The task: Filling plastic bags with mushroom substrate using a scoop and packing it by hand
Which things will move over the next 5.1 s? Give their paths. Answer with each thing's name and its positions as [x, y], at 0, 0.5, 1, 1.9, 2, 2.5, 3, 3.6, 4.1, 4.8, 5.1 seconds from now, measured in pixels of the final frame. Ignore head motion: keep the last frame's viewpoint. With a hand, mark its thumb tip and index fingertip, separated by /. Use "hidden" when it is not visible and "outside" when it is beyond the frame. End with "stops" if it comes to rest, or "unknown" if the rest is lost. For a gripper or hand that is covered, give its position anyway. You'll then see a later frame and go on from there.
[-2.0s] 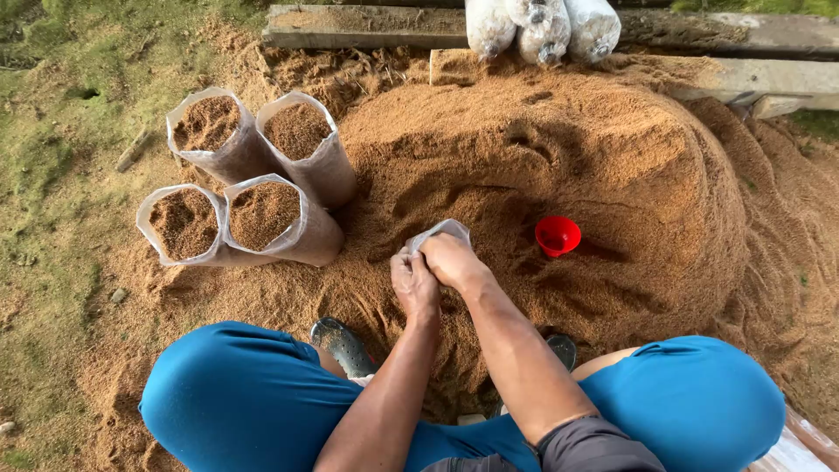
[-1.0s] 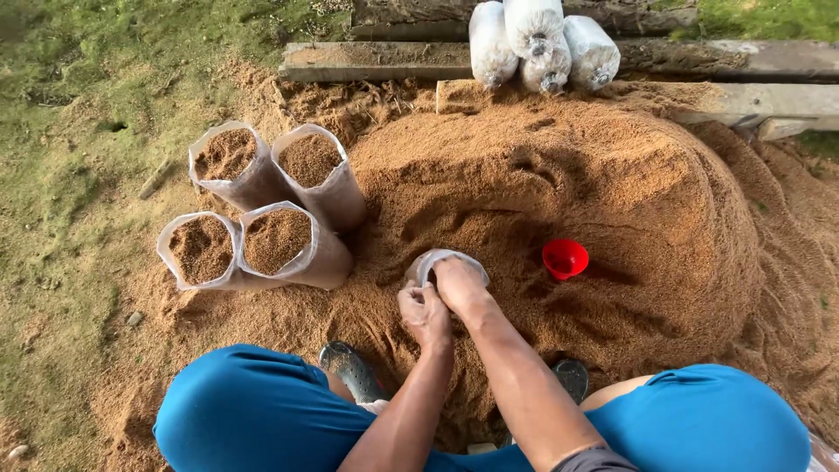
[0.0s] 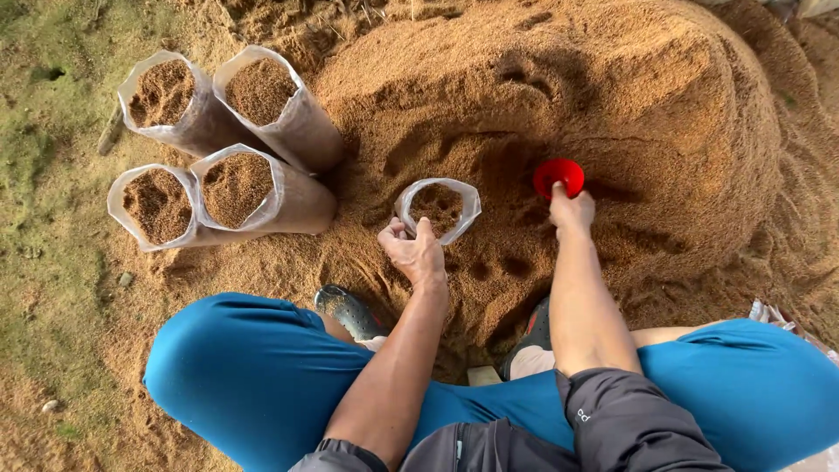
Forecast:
red plastic scoop: [558, 180] [554, 214] [507, 206] [484, 181] [472, 183] [492, 168] [504, 236] stops
left hand: [425, 221]/[402, 223] [422, 219]/[410, 225] [424, 218]/[420, 221] [422, 208]/[422, 212] [420, 207]/[420, 211] [402, 214]/[402, 218] [415, 225]/[409, 222] [411, 217]/[414, 220] [410, 217]/[413, 219] [401, 216]/[401, 216] [399, 216]/[404, 216]
right hand: [556, 184]/[570, 195] [559, 229]/[573, 209] [495, 202]/[514, 199] [493, 174]/[498, 153] [460, 193]/[481, 151] [481, 174]/[525, 133] [455, 200]/[473, 197] [430, 218]/[423, 222] [444, 226]/[425, 217] [434, 218]/[426, 215] [406, 215]/[402, 216]

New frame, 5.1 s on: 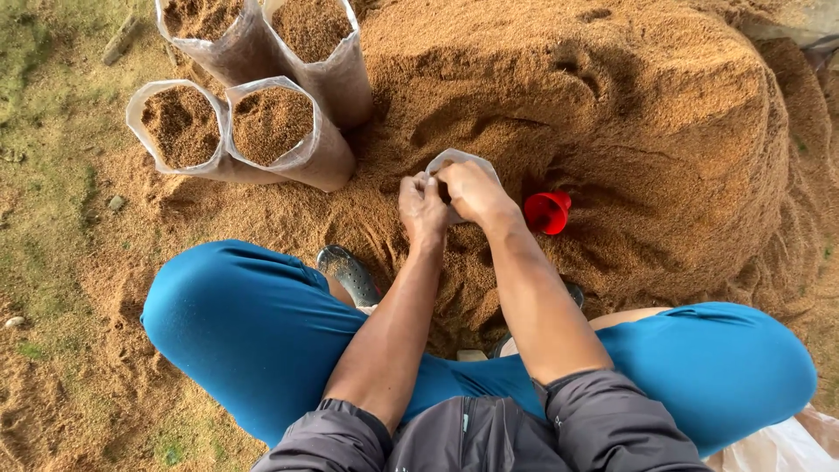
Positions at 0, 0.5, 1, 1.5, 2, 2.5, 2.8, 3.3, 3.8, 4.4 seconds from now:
red plastic scoop: [547, 212] [547, 212] [547, 212] [547, 212] [547, 212] [547, 212] [547, 212] [561, 202] [632, 219] [546, 194]
left hand: [425, 182]/[430, 183] [423, 194]/[420, 193] [418, 193]/[415, 190] [423, 197]/[423, 197] [415, 192]/[419, 192] [430, 202]/[427, 203] stops
right hand: [436, 181]/[429, 183] [446, 210]/[448, 160] [444, 209]/[435, 209] [449, 203]/[443, 182] [443, 191]/[434, 192] [474, 171]/[480, 150] [505, 147]/[526, 141] [562, 219]/[574, 194] [608, 226]/[641, 221] [519, 191]/[543, 188]

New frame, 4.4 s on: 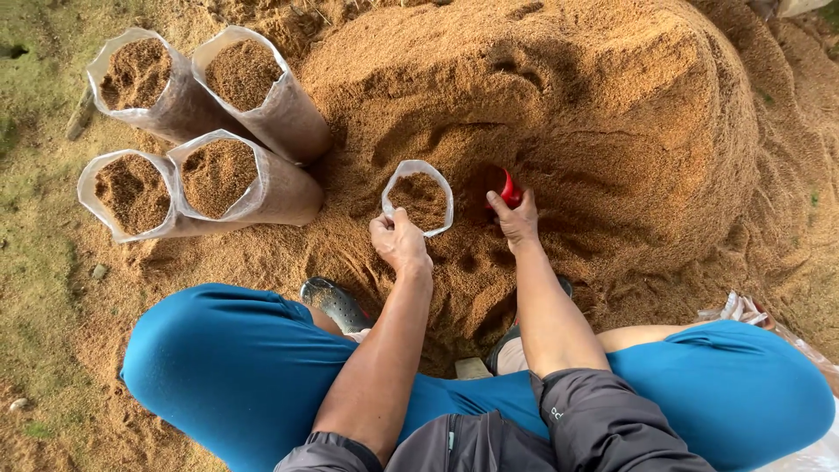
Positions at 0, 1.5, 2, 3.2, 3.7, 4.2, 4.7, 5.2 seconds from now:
left hand: [396, 212]/[393, 214] [403, 219]/[394, 222] [386, 212]/[383, 212] [394, 215]/[396, 219] [388, 214]/[387, 212] [389, 207]/[385, 191] [407, 207]/[398, 211] [414, 210]/[400, 211]
right hand: [486, 190]/[510, 182] [479, 181]/[528, 160] [448, 180]/[457, 189] [429, 241]/[410, 222] [420, 221]/[421, 222] [418, 228]/[404, 220] [437, 208]/[443, 194] [427, 206]/[434, 198]

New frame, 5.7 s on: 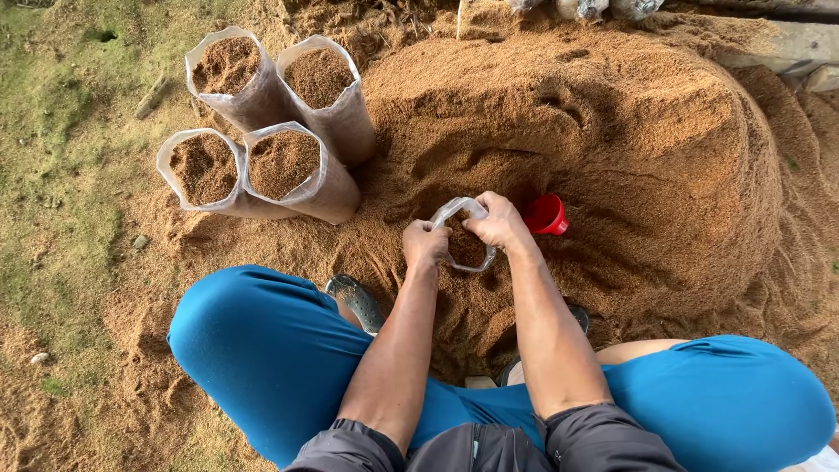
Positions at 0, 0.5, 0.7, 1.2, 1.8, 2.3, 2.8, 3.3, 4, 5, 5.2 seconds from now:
clear plastic bag of substrate: [464, 235] [460, 227] [459, 226] [454, 218] [453, 221] [446, 216] [457, 213] stops
red plastic scoop: [545, 215] [545, 215] [545, 215] [545, 215] [545, 215] [545, 215] [545, 215] [545, 215] [597, 212] [548, 195] [540, 197]
left hand: [449, 236]/[442, 230] [445, 219]/[443, 215] [434, 213]/[434, 207] [431, 229]/[423, 216] [445, 241]/[422, 234] [425, 215]/[423, 213] [424, 213]/[422, 211] [423, 211]/[417, 208] [426, 212]/[413, 206] [428, 224]/[421, 216] [431, 224]/[427, 217]
right hand: [466, 226]/[471, 213] [464, 214]/[470, 199] [483, 203]/[477, 201] [494, 194]/[486, 190] [478, 201]/[481, 188] [455, 240]/[432, 212] [472, 239]/[443, 214] [482, 196]/[476, 190] [602, 224]/[621, 224] [526, 202]/[558, 190] [528, 194]/[550, 191]

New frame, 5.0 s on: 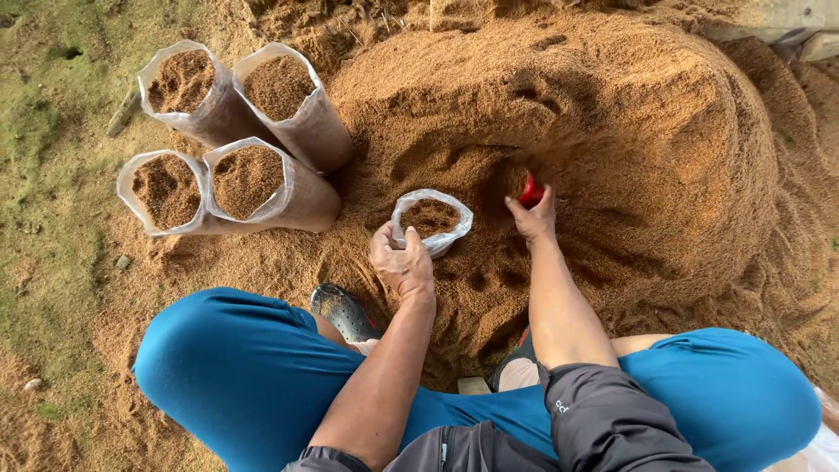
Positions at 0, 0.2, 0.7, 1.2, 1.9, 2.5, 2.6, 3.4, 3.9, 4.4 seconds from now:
red plastic scoop: [528, 191] [521, 194] [489, 181] [475, 175] [557, 232] stops
right hand: [507, 199]/[540, 184] [508, 192]/[532, 186] [485, 187]/[487, 164] [452, 207]/[487, 146] [446, 227]/[446, 201] [441, 220]/[444, 201] [443, 219]/[444, 204] [446, 224]/[453, 188] [433, 230]/[438, 195] [437, 216]/[422, 197]

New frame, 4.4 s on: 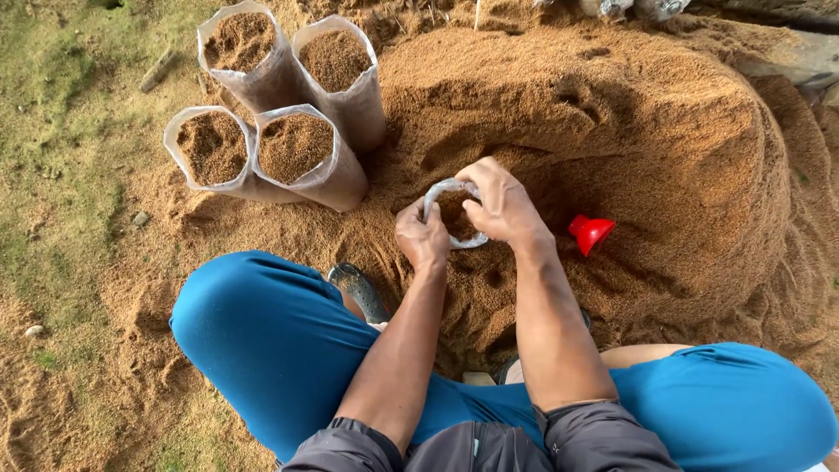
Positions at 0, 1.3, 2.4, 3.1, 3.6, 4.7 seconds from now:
red plastic scoop: [590, 233] [590, 233] [553, 207] [602, 201] [629, 202] [553, 179]
left hand: [428, 210]/[426, 204] [439, 206]/[412, 209] [456, 213]/[421, 220] [456, 207]/[422, 213] [456, 212]/[421, 215] [451, 202]/[423, 200]
right hand: [474, 201]/[462, 181] [612, 174]/[624, 172] [560, 202]/[566, 195] [598, 198]/[605, 215] [600, 205]/[637, 201] [557, 178]/[552, 167]

